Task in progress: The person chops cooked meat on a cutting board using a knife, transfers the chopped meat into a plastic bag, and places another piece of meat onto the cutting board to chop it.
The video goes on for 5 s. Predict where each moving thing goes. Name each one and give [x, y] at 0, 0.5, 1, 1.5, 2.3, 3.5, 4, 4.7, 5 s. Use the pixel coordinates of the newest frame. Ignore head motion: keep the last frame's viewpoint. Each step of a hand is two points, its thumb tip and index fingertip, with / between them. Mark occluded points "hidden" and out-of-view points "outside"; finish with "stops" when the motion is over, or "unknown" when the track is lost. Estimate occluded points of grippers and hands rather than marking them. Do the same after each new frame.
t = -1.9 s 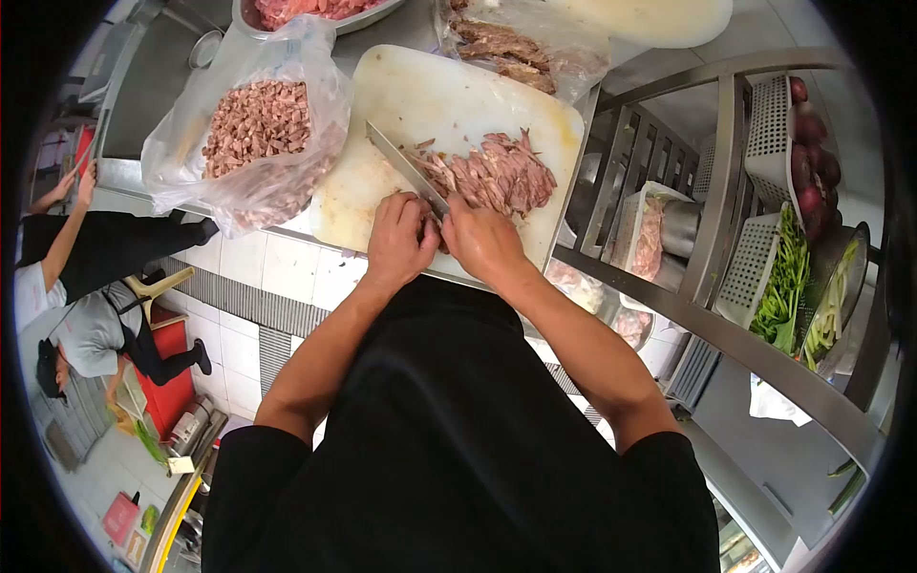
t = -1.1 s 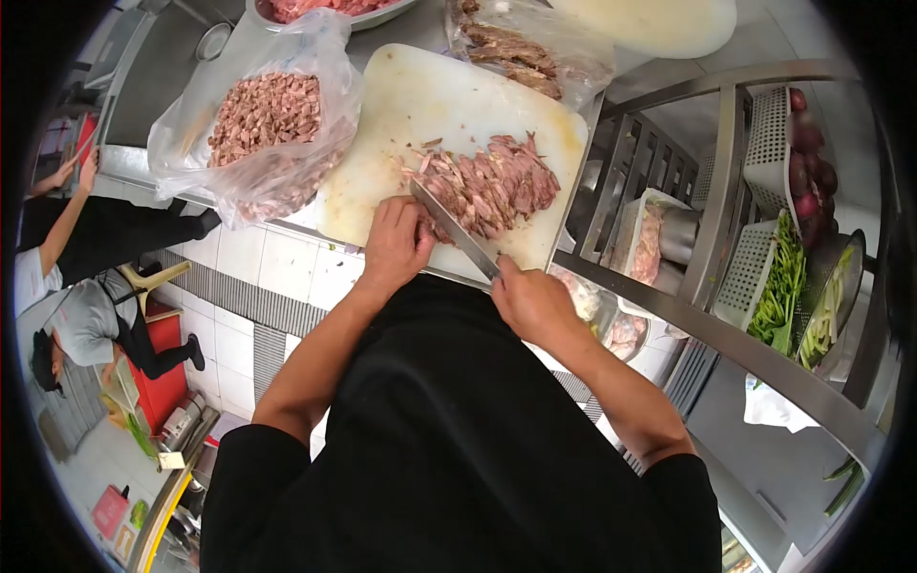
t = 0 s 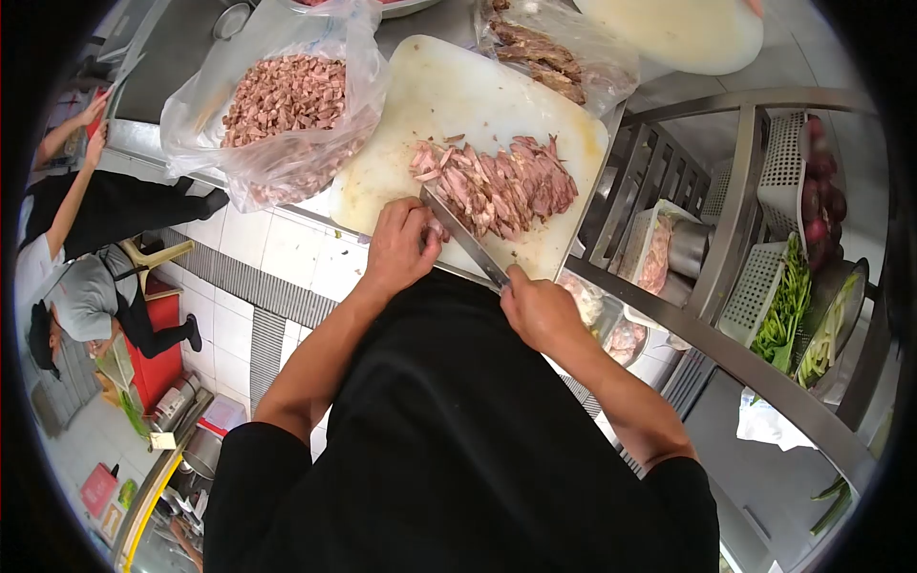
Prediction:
steel cleaver knife: [468, 241] [465, 204] [429, 201] [440, 225] [548, 170] [578, 150] [576, 150] [583, 150] [584, 150]
pile of cut cooked meat: [493, 186] [499, 186] [494, 186] [491, 188] [499, 192] [504, 193] [508, 202] [512, 196] [501, 195]
left hand: [431, 229]/[430, 206] [426, 239]/[430, 211] [433, 232]/[431, 213] [423, 224]/[422, 211] [461, 241]/[506, 189] [536, 169]/[522, 107] [512, 241]/[532, 176] [518, 232]/[546, 166] [541, 233]/[560, 171]
right hand: [506, 287]/[514, 280] [500, 249]/[508, 240] [463, 242]/[477, 238] [477, 265]/[486, 260] [550, 226]/[560, 223] [596, 197]/[599, 190] stops

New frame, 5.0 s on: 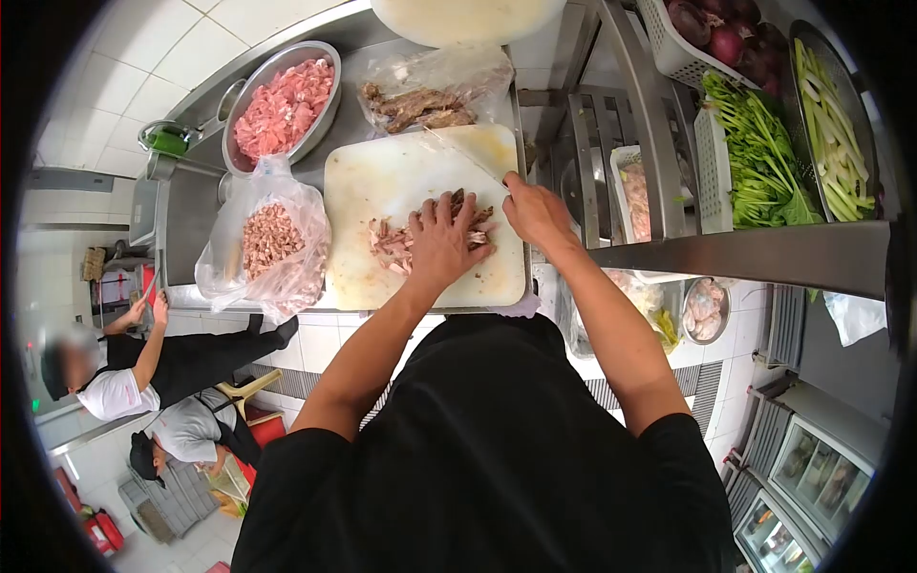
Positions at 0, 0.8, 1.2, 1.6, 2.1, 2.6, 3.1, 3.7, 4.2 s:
steel cleaver knife: [473, 160] [475, 162] [473, 159] [473, 158] [494, 167] [507, 212] [501, 225] [486, 198] [442, 170]
left hand: [488, 247]/[469, 189] [452, 232]/[420, 191] [482, 236]/[450, 194] [488, 233]/[461, 198] [475, 247]/[442, 193] [480, 219]/[454, 183] [478, 214]/[467, 201] [462, 213]/[457, 192] [465, 215]/[458, 202]
right hand: [512, 195]/[516, 186] [511, 192]/[512, 180] [510, 192]/[514, 182] [508, 194]/[515, 184] [518, 196]/[524, 185] [539, 256]/[547, 250] [530, 262]/[540, 254] [515, 228]/[523, 224] [470, 202]/[477, 195]

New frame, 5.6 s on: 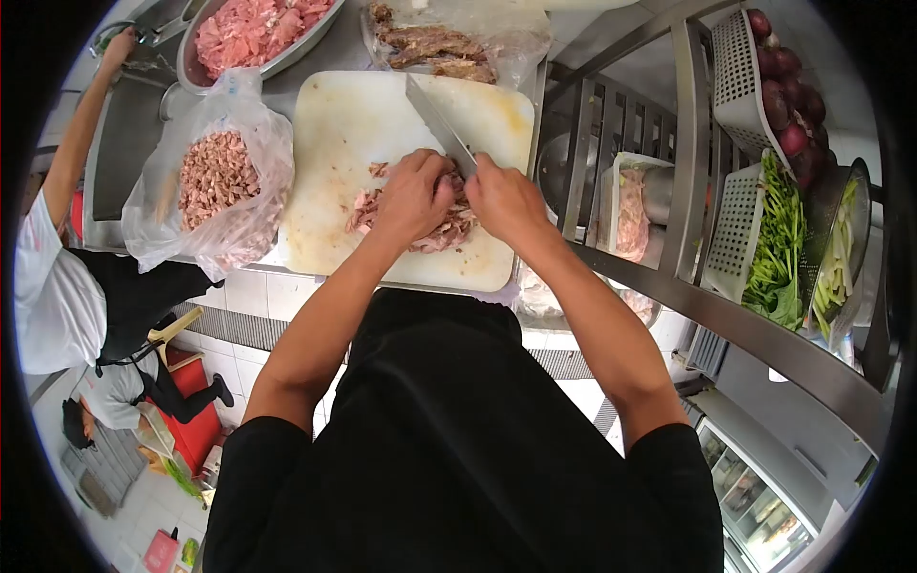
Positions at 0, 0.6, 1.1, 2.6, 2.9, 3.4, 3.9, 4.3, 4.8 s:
steel cleaver knife: [446, 132] [437, 136] [428, 140] [435, 156] [439, 178] [464, 211] [446, 186] [406, 143] [462, 163]
pile of cut cooked meat: [421, 212] [420, 213] [420, 211] [431, 210] [438, 201] [436, 203] [432, 206] [432, 207] [440, 201]
left hand: [442, 179]/[445, 163] [441, 181]/[438, 170] [441, 185]/[438, 171] [427, 187]/[421, 171] [429, 188]/[422, 174] [423, 189]/[416, 178] stops
right hand: [476, 173]/[483, 168] [467, 177]/[477, 169] [461, 182]/[470, 177] [469, 197]/[480, 193] [470, 221]/[480, 217] [497, 254]/[504, 238] [480, 230]/[491, 218] [437, 177]/[448, 166] [487, 219]/[499, 215]

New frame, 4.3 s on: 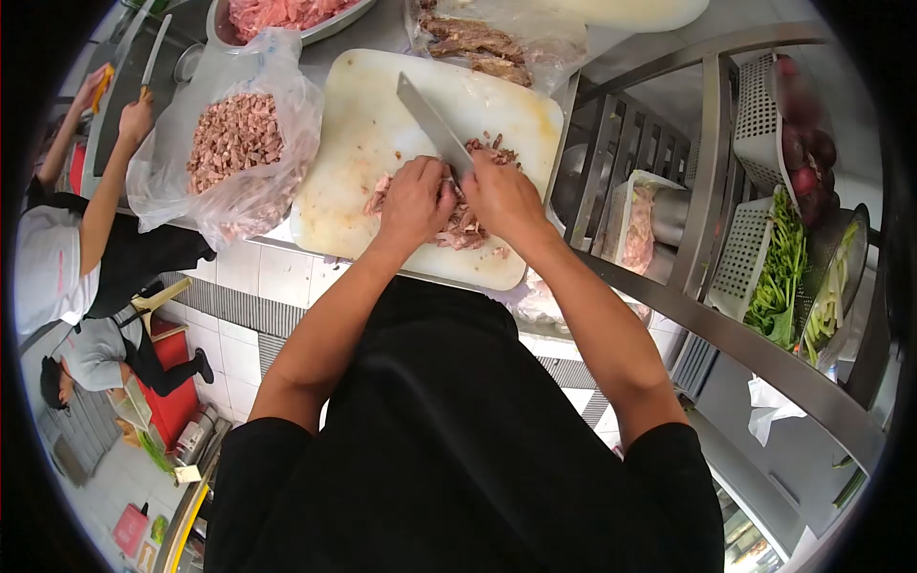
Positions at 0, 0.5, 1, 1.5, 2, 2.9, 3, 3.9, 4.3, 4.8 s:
steel cleaver knife: [440, 132] [495, 160] [480, 213] [477, 203] [462, 135] [446, 167] [464, 196] [420, 152] [474, 215] [424, 161]
pile of cut cooked meat: [457, 199] [466, 194] [466, 192] [464, 193] [455, 198] [461, 189] [462, 190] [457, 179] stops
left hand: [445, 184]/[443, 170] [446, 183]/[446, 168] [442, 189]/[440, 172] [437, 188]/[434, 175] [461, 233]/[454, 185] [435, 198]/[433, 178] [433, 198]/[431, 180] [434, 204]/[431, 185] [438, 228]/[433, 192] [429, 208]/[425, 190]
right hand: [468, 170]/[479, 161] [514, 217]/[524, 215] [506, 256]/[518, 252] [505, 247]/[512, 239] [491, 182]/[501, 179] [478, 210]/[488, 205] [497, 244]/[506, 238] [453, 196]/[463, 190] [506, 263]/[515, 255] [455, 207]/[464, 201]

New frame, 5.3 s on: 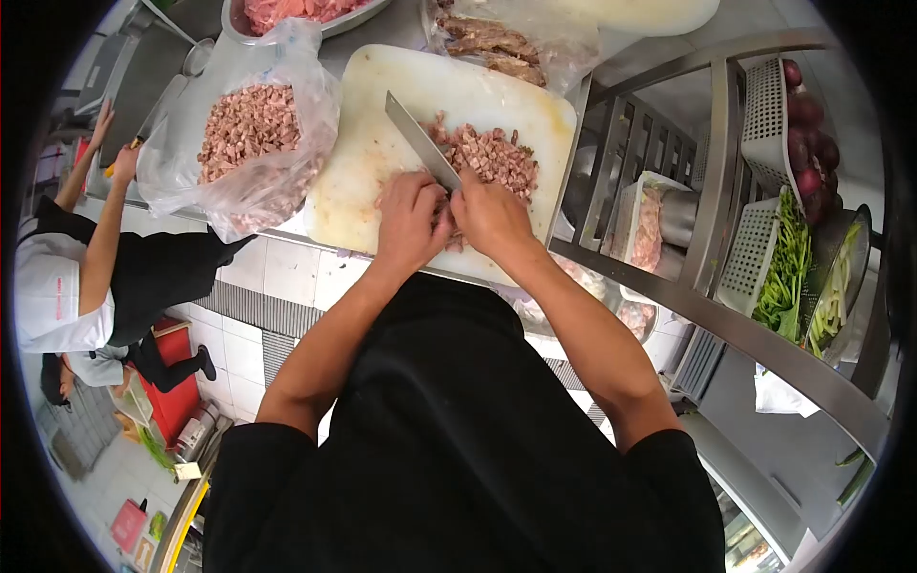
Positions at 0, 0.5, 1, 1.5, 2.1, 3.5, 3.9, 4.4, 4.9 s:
steel cleaver knife: [427, 148] [442, 188] [438, 195] [443, 210] [412, 178] [438, 198] [399, 182] [470, 210] [469, 238]
left hand: [439, 200]/[435, 184] [433, 204]/[432, 188] [431, 209]/[429, 194] [425, 211]/[421, 195] [423, 213]/[421, 197] [401, 232]/[402, 204] [408, 228]/[407, 204] [395, 234]/[412, 211] [416, 229]/[419, 211]
right hand: [461, 188]/[470, 185] [470, 237]/[477, 229] [470, 237]/[476, 227] [479, 248]/[482, 242] [447, 214]/[455, 206] [474, 243]/[482, 229] [436, 219]/[445, 208] [499, 255]/[511, 251] [505, 282]/[517, 278]

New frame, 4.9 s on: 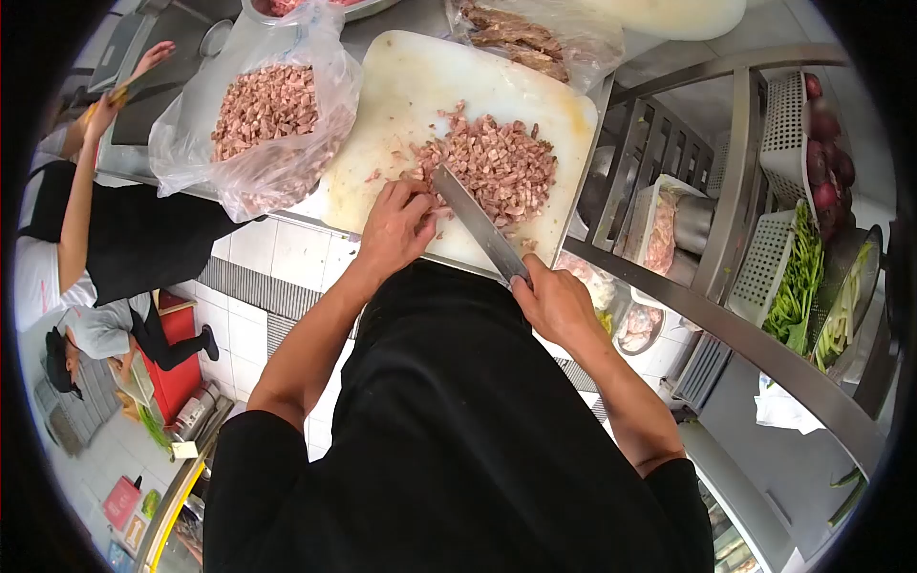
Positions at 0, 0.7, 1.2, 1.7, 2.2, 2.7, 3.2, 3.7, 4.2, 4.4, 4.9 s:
steel cleaver knife: [484, 229] [471, 236] [471, 199] [486, 239] [414, 182] [403, 184] [408, 197] [574, 188] [592, 199] [537, 171] [547, 210]
left hand: [431, 217]/[435, 200] [427, 214]/[425, 203] [396, 233]/[413, 199] [426, 223]/[423, 199] [425, 222]/[419, 205] [422, 222]/[418, 209] [416, 222]/[414, 212] [439, 145]/[432, 110] [482, 197]/[477, 143] [451, 181]/[426, 136] [507, 169]/[474, 113]
right hand: [518, 276]/[531, 273] [506, 278]/[515, 269] [510, 242]/[515, 234] [523, 278]/[535, 275] [457, 222]/[469, 215] [452, 222]/[460, 214] [447, 230]/[457, 222] [583, 237]/[590, 230] [593, 247]/[598, 249] [556, 216]/[566, 217] [543, 248]/[543, 250]

